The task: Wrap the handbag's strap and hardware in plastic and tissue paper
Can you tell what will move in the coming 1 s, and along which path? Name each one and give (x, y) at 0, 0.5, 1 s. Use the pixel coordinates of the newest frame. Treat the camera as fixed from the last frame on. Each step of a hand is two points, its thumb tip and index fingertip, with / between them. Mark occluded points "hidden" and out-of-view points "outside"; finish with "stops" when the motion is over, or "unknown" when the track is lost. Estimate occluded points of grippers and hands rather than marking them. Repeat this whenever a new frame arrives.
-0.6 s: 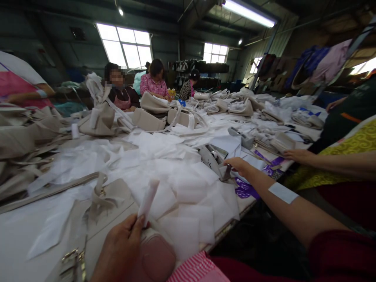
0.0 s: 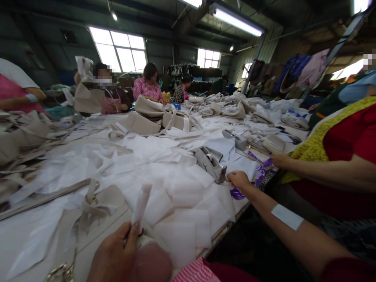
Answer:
piece of clear tape: (226, 176) (151, 227) (142, 225)
left hand: (135, 229)/(139, 236) (135, 231)/(137, 239) (136, 233)/(136, 221)
right hand: (228, 178)/(230, 183) (155, 221)/(158, 230) (141, 223)/(149, 233)

